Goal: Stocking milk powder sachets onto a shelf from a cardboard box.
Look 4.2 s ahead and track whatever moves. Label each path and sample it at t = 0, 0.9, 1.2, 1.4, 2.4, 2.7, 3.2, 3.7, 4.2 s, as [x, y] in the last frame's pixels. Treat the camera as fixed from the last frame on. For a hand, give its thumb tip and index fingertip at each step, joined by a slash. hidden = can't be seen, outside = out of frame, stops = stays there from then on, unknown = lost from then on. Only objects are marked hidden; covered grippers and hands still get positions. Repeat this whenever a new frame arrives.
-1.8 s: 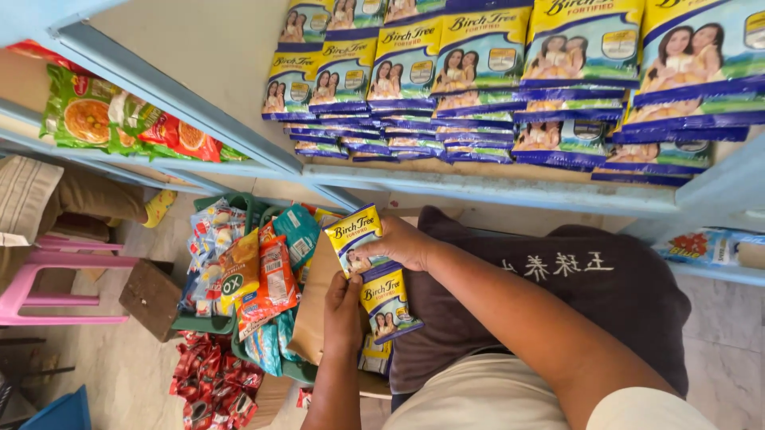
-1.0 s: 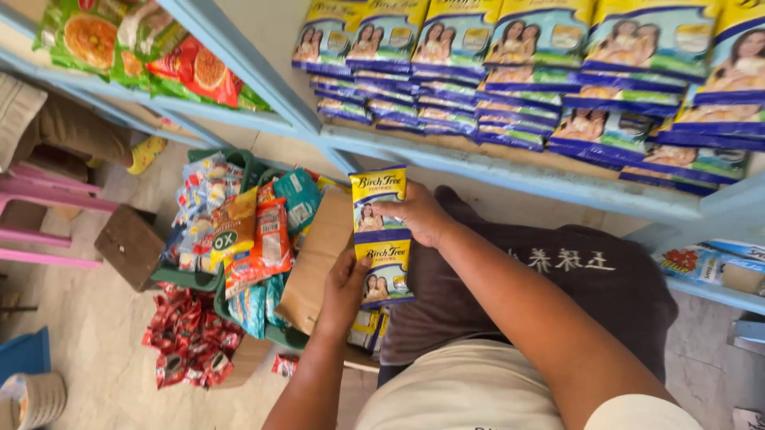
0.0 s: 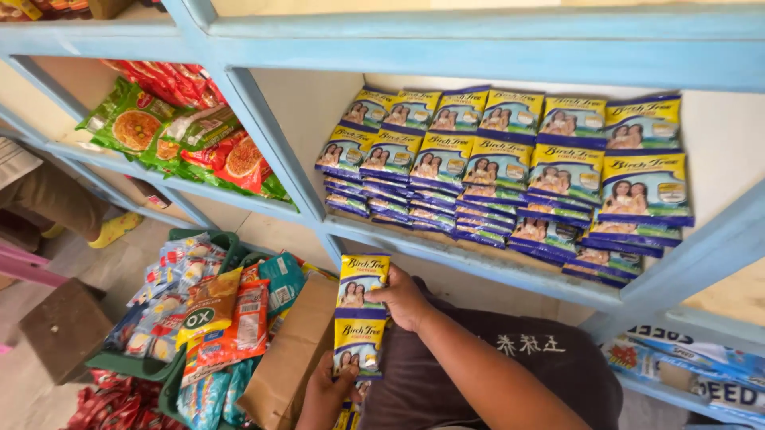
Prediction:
yellow and blue Birch Tree twin sachet: [361, 313] [456, 156] [494, 112] [499, 112] [498, 131] [494, 144] [494, 136] stops
left hand: [356, 366]/[353, 361] [412, 226]/[399, 195] [442, 172]/[439, 145] [454, 168]/[451, 142] [450, 176]/[457, 157] [412, 275]/[420, 264] [397, 314]/[403, 307] [390, 319]/[394, 311] [332, 330]/[336, 320]
right hand: [366, 293]/[363, 269] [490, 79]/[490, 89] [528, 36]/[529, 41] [524, 36]/[529, 35] [445, 123]/[469, 89] [438, 127]/[462, 102] [417, 151]/[438, 122] [423, 365]/[377, 358] [349, 255]/[345, 233]

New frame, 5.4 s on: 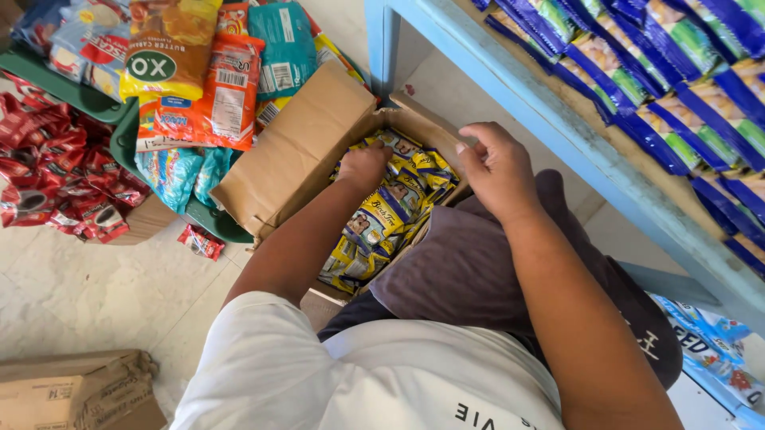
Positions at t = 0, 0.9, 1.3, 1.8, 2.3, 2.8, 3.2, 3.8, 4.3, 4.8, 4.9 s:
yellow and blue Birch Tree twin sachet: hidden hidden [380, 162] [343, 155] [383, 154] [363, 172] [360, 189] [360, 181] [378, 190] [370, 189] [369, 186]
left hand: [379, 164]/[386, 158] [386, 165]/[392, 159] [363, 161]/[365, 151] [326, 153]/[326, 151] [351, 200]/[355, 189] [329, 161]/[329, 147] [331, 173]/[332, 153] [328, 168]/[330, 157] [357, 179]/[367, 171] [349, 190]/[356, 189] [352, 196]/[356, 186]
right hand: [460, 148]/[462, 132] [429, 146]/[432, 130] [405, 138]/[404, 120] [374, 113]/[365, 141] [394, 131]/[372, 117] [363, 160]/[344, 143] [348, 180]/[330, 157] [348, 188]/[335, 167] [377, 161]/[364, 134] stops

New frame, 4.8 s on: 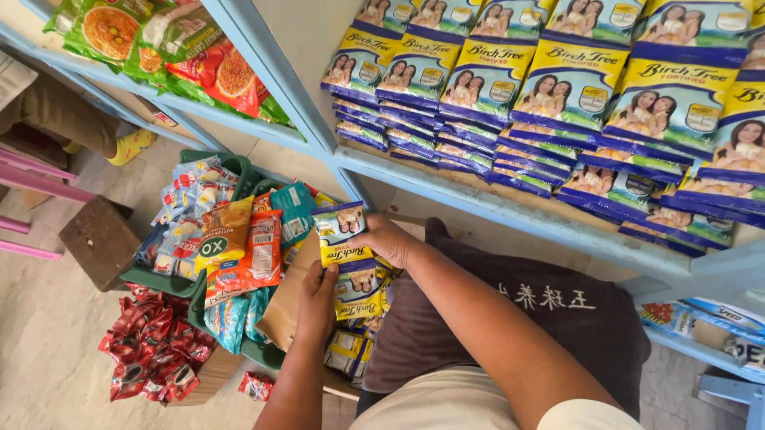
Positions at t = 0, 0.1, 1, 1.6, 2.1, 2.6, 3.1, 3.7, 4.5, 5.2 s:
yellow and blue Birch Tree twin sachet: [350, 263] [348, 261] [302, 253] [285, 141] [302, 50] [321, 55] [334, 43] hidden hidden hidden
left hand: [335, 267]/[341, 266] [338, 270]/[341, 264] [300, 281]/[306, 279] [310, 197]/[298, 173] [336, 136]/[312, 105] [350, 148]/[325, 110] [373, 237]/[377, 220] [417, 302]/[422, 292] [407, 261]/[412, 251] [403, 261]/[412, 247]
right hand: [348, 245]/[336, 233] [347, 242]/[336, 230] [329, 198]/[326, 204] [358, 52]/[356, 51] outside [372, 24]/[374, 3] [340, 71]/[357, 17] [311, 210]/[299, 187] [426, 249]/[426, 237] [430, 248]/[430, 238]

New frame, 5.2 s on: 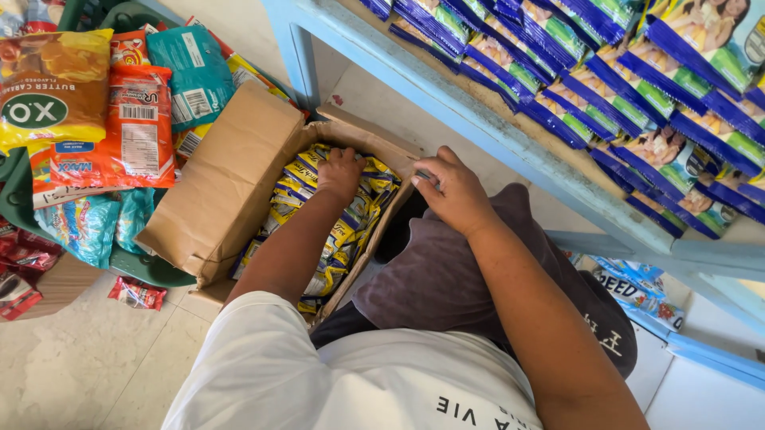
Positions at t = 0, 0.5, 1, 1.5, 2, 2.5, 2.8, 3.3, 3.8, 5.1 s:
yellow and blue Birch Tree twin sachet: hidden [332, 179] [345, 202] [333, 192] [321, 165] [298, 177] [296, 183] [302, 189] [289, 204] [319, 213]
left hand: [352, 177]/[365, 162] [313, 191]/[321, 181] [322, 195]/[329, 186] [295, 248]/[310, 238] [248, 248]/[261, 224] [264, 195]/[267, 177] [273, 197]/[270, 205] [280, 198]/[265, 182] [253, 180]/[247, 160] [309, 221]/[312, 204]
right hand: [414, 182]/[415, 168] [410, 180]/[411, 169] [356, 215]/[363, 155] [352, 142]/[335, 185] [367, 135]/[346, 112] [316, 176]/[292, 151] [312, 178]/[287, 164] [318, 198]/[297, 162] [305, 208]/[291, 186] [323, 163]/[314, 152]

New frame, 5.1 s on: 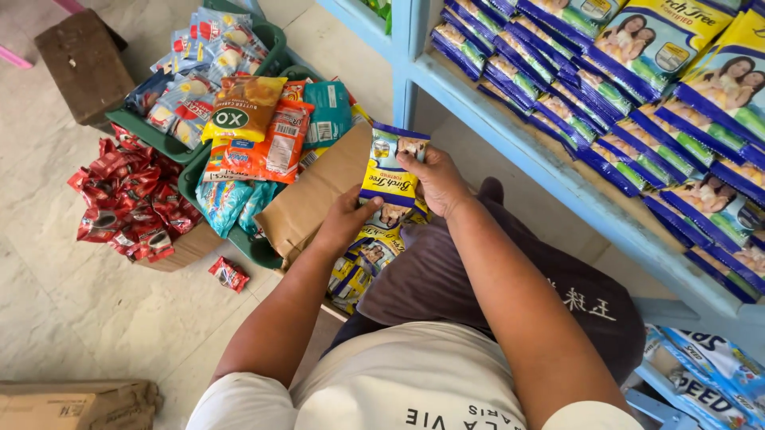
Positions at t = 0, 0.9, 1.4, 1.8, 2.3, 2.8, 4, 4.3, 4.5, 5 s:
left hand: [380, 199]/[385, 190] [367, 203]/[372, 195] [370, 200]/[375, 193] [371, 207]/[376, 195] [375, 224]/[374, 199] [363, 217]/[361, 192] [364, 173]/[363, 157] [373, 182]/[372, 166] [380, 183]/[376, 164] [378, 180]/[378, 173]
right hand: [400, 157]/[394, 151] [389, 185]/[384, 163] [396, 181]/[392, 160] [398, 178]/[394, 155] [407, 168]/[405, 147] [403, 181]/[409, 135] [382, 178]/[373, 158] [389, 163]/[380, 152] [397, 150]/[392, 146] [401, 143]/[394, 145]

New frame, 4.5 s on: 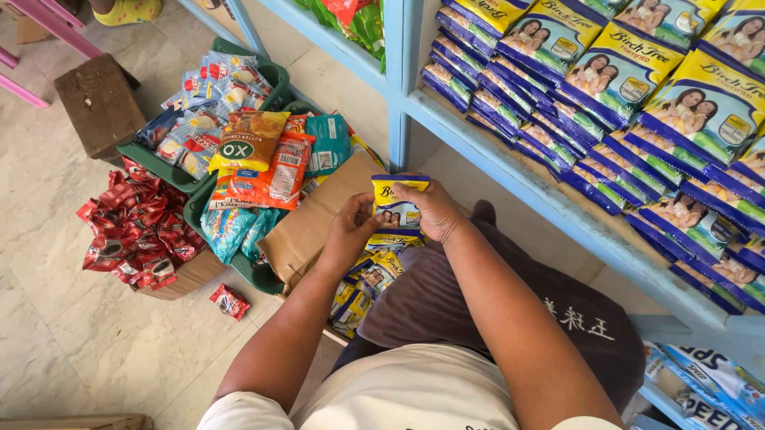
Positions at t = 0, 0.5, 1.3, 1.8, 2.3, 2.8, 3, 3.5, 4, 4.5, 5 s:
yellow and blue Birch Tree twin sachet: [398, 231] [398, 230] [388, 240] [419, 177] [576, 55] [579, 57] [585, 56] [593, 50] hidden hidden hidden
left hand: [382, 218]/[377, 199] [379, 214]/[379, 207] [371, 214]/[372, 208] [388, 210]/[395, 199] [489, 108]/[492, 89] [508, 104]/[517, 76] [502, 120]/[509, 96] [437, 217]/[445, 206] [387, 265]/[394, 254] [405, 253]/[413, 248] [407, 255]/[420, 235]
right hand: [397, 187]/[392, 183] [400, 180]/[394, 182] [389, 210]/[385, 202] [455, 123]/[447, 124] outside outside [629, 8]/[636, 3] [539, 46]/[583, 13] [441, 188]/[440, 163] [463, 238]/[464, 228] [473, 254]/[475, 241]

